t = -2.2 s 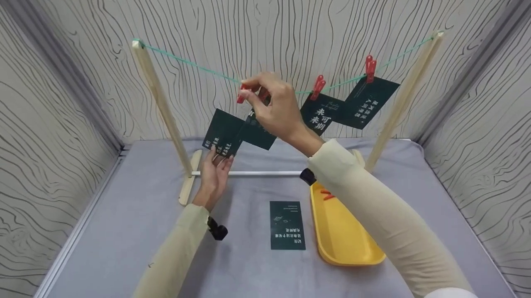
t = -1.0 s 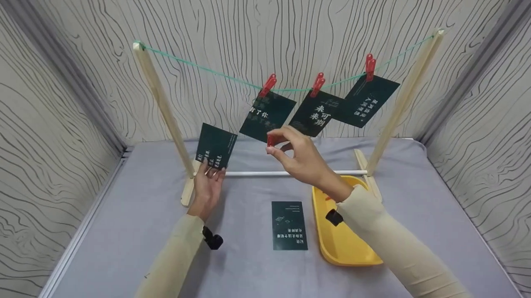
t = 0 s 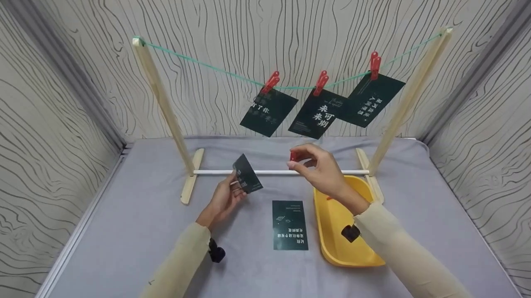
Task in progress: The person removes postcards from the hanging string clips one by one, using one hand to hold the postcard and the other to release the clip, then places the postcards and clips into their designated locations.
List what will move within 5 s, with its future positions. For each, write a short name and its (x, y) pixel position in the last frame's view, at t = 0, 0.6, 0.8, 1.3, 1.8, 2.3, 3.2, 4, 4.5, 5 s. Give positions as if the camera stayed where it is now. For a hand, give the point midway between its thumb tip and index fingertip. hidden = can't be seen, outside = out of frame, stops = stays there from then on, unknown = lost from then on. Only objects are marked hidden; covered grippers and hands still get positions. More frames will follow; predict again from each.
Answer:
dark green postcard with four lines of text: (246, 174) (278, 189) (281, 193) (283, 210) (284, 221) (286, 224) stops
red clothespin: (293, 156) (302, 169) (309, 171) (324, 178) (330, 200) (330, 203) (329, 205) hidden hidden hidden
left hand: (246, 181) (266, 194) (266, 195) (273, 198) (281, 204) (286, 204) (289, 207) (290, 207) (290, 207) (286, 200)
right hand: (295, 166) (304, 176) (311, 179) (326, 188) (331, 213) (334, 214) (333, 212) (336, 211) (332, 203) (327, 192)

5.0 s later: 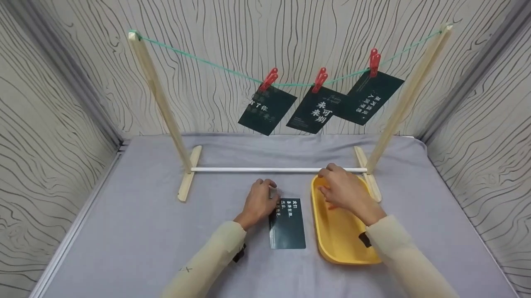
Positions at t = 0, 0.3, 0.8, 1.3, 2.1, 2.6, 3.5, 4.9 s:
left hand: (284, 197) (278, 184) (264, 167) (256, 159) (249, 138) (246, 124) (256, 117) (265, 119)
right hand: (325, 190) (323, 177) (319, 157) (316, 150) (313, 142) (316, 130) (305, 101) (280, 82)

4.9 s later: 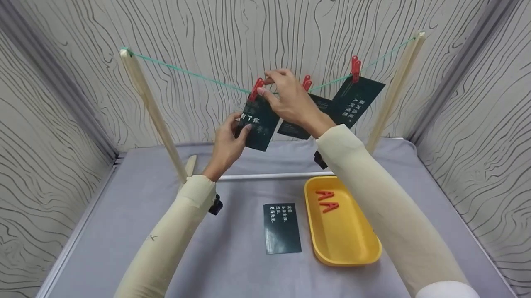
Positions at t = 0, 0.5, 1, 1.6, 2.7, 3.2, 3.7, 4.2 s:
red clothespin: (256, 90) (256, 90) (256, 91) (255, 96) (255, 94) (258, 88) (266, 83) (272, 87)
left hand: (256, 127) (256, 127) (258, 129) (258, 131) (256, 125) (254, 131) (257, 134) (253, 138)
right hand: (268, 91) (268, 88) (266, 91) (264, 95) (262, 93) (268, 86) (276, 81) (281, 86)

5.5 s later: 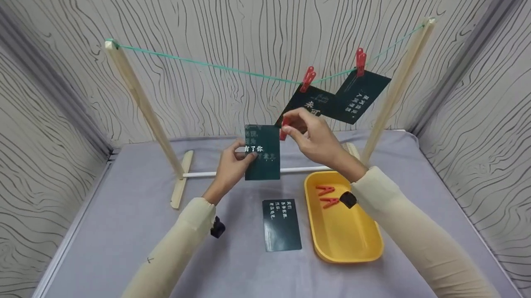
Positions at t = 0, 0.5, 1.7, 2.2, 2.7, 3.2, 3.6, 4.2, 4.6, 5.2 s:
dark green postcard reading 有了你: (262, 152) (263, 167) (273, 204) (276, 217) (280, 221) (282, 225) stops
red clothespin: (284, 129) (293, 146) (314, 188) (322, 200) (326, 207) (325, 208) (324, 207) (329, 212) stops
left hand: (261, 158) (262, 172) (272, 208) (275, 220) (276, 229) (278, 233) (276, 233) (272, 230) (271, 225) (275, 197)
right hand: (288, 132) (295, 156) (312, 199) (324, 218) (330, 224) (329, 222) (331, 221) (328, 217) (325, 209) (323, 196)

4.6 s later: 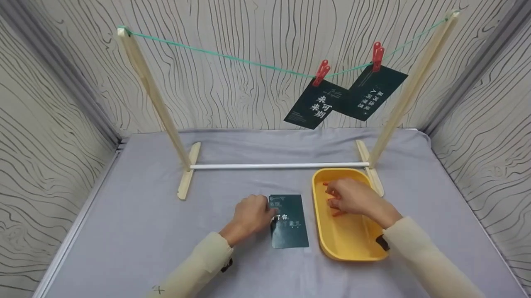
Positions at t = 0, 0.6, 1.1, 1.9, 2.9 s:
left hand: (277, 220) (282, 192) (281, 162) (286, 137) (291, 115)
right hand: (332, 206) (331, 193) (335, 162) (344, 120) (354, 76)

